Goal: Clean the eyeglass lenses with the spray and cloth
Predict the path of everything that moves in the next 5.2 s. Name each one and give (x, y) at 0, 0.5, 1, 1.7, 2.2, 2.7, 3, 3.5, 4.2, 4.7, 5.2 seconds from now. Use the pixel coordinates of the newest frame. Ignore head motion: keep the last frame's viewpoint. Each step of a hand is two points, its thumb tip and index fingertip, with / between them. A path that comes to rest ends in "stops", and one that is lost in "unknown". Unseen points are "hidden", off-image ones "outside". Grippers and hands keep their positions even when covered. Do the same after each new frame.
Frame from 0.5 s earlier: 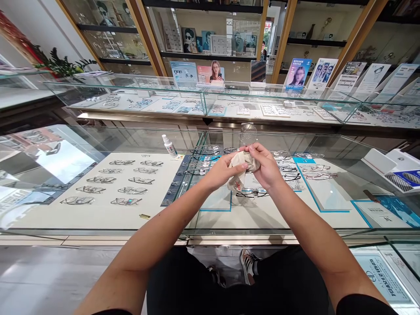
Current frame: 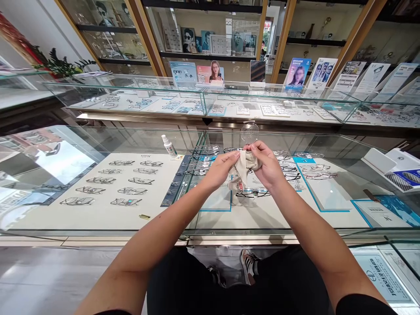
left hand: (243, 153)/(244, 162) (243, 154)/(242, 159) (253, 167)/(245, 163) (251, 163)/(248, 158) (241, 151)/(247, 158) (241, 152)/(248, 154) (243, 154)/(247, 154) (248, 160)/(246, 153) (247, 157)/(247, 152) (247, 158)/(250, 160) (249, 160)/(246, 153)
right hand: (251, 146)/(252, 150) (250, 146)/(252, 151) (248, 148)/(250, 152) (245, 149)/(244, 153) (243, 151)/(242, 153) (246, 148)/(242, 150) (243, 150)/(242, 153) (244, 150)/(243, 153) (243, 151)/(242, 154) (247, 148)/(246, 151) (242, 151)/(242, 154)

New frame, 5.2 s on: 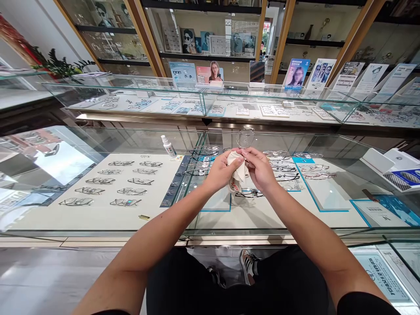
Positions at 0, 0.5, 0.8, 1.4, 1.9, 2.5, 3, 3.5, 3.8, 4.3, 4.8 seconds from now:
thin metal-framed eyeglasses: (243, 148) (244, 147) (245, 147) (244, 147) (244, 147) (244, 147) (244, 147) (267, 135) (263, 136) (239, 147) (238, 147)
beige cleaning cloth: (237, 169) (242, 167) (241, 166) (237, 170) (237, 168) (239, 166) (237, 170) (213, 165) (219, 173) (223, 164) (224, 161)
left hand: (248, 160)/(245, 153) (246, 161)/(250, 159) (249, 166)/(247, 157) (240, 151)/(244, 157) (247, 163)/(245, 159) (248, 162)/(244, 161) (237, 150)/(237, 162) (205, 129)/(216, 146) (231, 143)/(226, 157) (221, 135)/(223, 142) (217, 133)/(222, 142)
right hand: (241, 151)/(240, 154) (247, 149)/(246, 151) (245, 148)/(248, 151) (241, 152)/(244, 153) (243, 150)/(246, 152) (244, 149)/(246, 151) (242, 150)/(243, 150) (265, 134)/(266, 137) (261, 137)/(263, 140) (242, 154)/(244, 157) (245, 153)/(247, 156)

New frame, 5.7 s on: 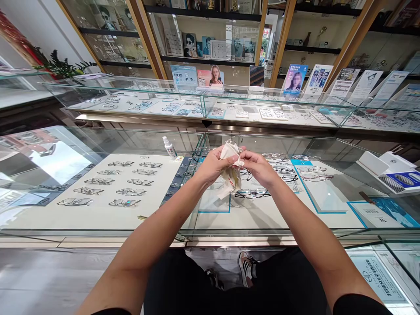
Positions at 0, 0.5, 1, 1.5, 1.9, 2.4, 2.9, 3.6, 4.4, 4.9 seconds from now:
thin metal-framed eyeglasses: (236, 152) (234, 151) (234, 156) (234, 155) (235, 161) stops
left hand: (241, 156)/(240, 152) (241, 156)/(237, 152) (237, 151)/(233, 157) (239, 159)/(236, 153) (230, 149)/(232, 157) (229, 147)/(231, 158) (232, 146)/(230, 157) (234, 151)/(233, 155) (239, 153)/(234, 154) (239, 156)/(235, 152)

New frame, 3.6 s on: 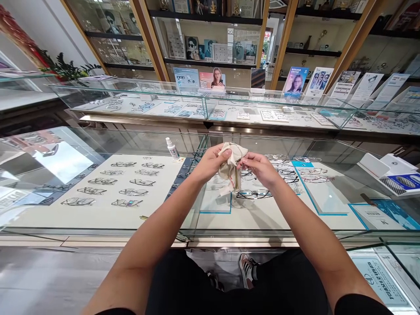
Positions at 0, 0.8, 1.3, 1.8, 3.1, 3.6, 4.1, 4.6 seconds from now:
thin metal-framed eyeglasses: (238, 161) (237, 162) (237, 163) (239, 160) (243, 161) (247, 97) (248, 81) (254, 83)
beige cleaning cloth: (231, 164) (232, 163) (233, 162) (230, 163) (222, 167) (202, 111) (204, 108) (210, 111)
left hand: (236, 152)/(235, 156) (241, 154)/(236, 154) (241, 157)/(237, 153) (227, 141)/(229, 150) (247, 170)/(238, 144) (243, 110)/(212, 70) (247, 98)/(213, 64) (243, 97)/(223, 69)
right hand: (240, 160)/(240, 165) (236, 162)/(234, 165) (238, 162)/(235, 164) (243, 156)/(243, 161) (253, 159)/(253, 165) (284, 127)/(281, 96) (263, 109)/(279, 73) (269, 101)/(279, 73)

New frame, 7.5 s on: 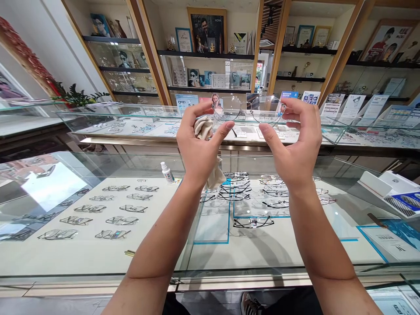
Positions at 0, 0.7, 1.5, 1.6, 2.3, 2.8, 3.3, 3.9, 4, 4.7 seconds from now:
thin metal-framed eyeglasses: (247, 108) (247, 109) (239, 113) (239, 113) (242, 113) (241, 108) (236, 111) (241, 114) stops
beige cleaning cloth: (209, 149) (208, 145) (199, 132) (199, 132) (203, 134) (203, 135) (201, 135) (203, 138) stops
left hand: (237, 128)/(216, 105) (236, 128)/(216, 108) (235, 128)/(208, 103) (235, 129)/(208, 102) (233, 125)/(209, 102) (234, 124)/(208, 101) (228, 123)/(199, 97) (231, 130)/(202, 101) (232, 129)/(202, 101) (233, 128)/(206, 100)
right hand: (263, 127)/(277, 99) (262, 127)/(276, 103) (257, 131)/(263, 113) (257, 131)/(263, 112) (260, 128)/(272, 98) (257, 128)/(272, 95) (261, 127)/(270, 96) (285, 117)/(272, 109) (286, 118)/(272, 109) (288, 117)/(271, 105)

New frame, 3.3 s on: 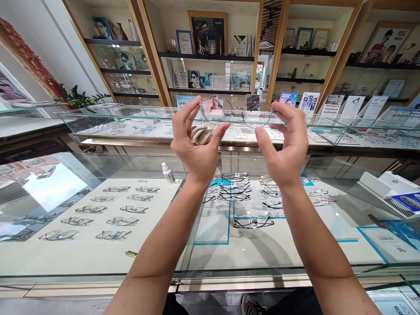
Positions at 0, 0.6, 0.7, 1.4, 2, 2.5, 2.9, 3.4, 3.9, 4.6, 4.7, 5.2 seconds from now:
thin metal-framed eyeglasses: (236, 113) (241, 116) (241, 116) (243, 117) (244, 118) (242, 121) (240, 122) (230, 152) (227, 155) (267, 159) (279, 163) (304, 179)
beige cleaning cloth: (201, 136) (204, 139) (204, 138) (206, 138) (207, 136) (216, 154) (218, 158) (213, 192) (220, 195) (207, 180) (223, 158) (206, 193)
left hand: (229, 125)/(200, 100) (232, 131)/(203, 103) (232, 131)/(203, 103) (233, 130)/(207, 102) (237, 127)/(212, 103) (238, 129)/(209, 99) (233, 128)/(209, 100) (226, 131)/(236, 134) (235, 133)/(240, 149) (247, 163)/(240, 160) (246, 168)/(236, 163) (245, 181)/(232, 178)
right hand: (261, 129)/(269, 98) (284, 119)/(272, 110) (285, 120)/(271, 110) (288, 118)/(270, 107) (286, 117)/(269, 104) (275, 122)/(268, 109) (275, 125)/(266, 114) (250, 150)/(244, 135) (241, 156)/(232, 147) (288, 158)/(286, 161) (300, 164)/(297, 165) (317, 182)/(314, 182)

